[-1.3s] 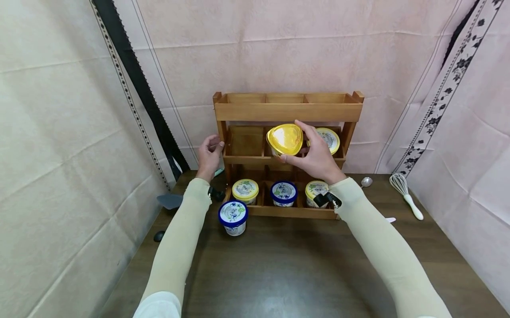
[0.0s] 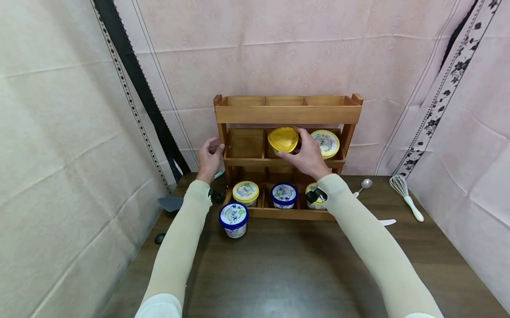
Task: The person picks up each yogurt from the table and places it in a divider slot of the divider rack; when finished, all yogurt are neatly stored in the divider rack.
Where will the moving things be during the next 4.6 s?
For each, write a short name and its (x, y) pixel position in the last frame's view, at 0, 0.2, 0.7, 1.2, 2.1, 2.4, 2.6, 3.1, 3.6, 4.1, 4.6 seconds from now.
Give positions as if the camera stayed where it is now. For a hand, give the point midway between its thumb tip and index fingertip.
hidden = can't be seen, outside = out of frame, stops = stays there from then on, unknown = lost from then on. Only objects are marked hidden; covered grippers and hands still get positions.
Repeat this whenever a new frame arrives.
right hand: (284, 140) (284, 139) (286, 139) (285, 145) (252, 181) (245, 190) (242, 197) (239, 207) (235, 212) (235, 214) (244, 212)

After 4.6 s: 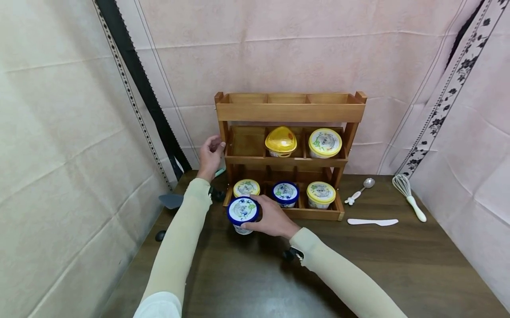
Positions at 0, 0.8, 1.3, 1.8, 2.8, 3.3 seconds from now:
yogurt cup with blue lid: (243, 214) (246, 194) (245, 172) (244, 151) (241, 141) (243, 142)
right hand: (244, 211) (248, 191) (248, 168) (246, 150) (244, 140) (245, 142)

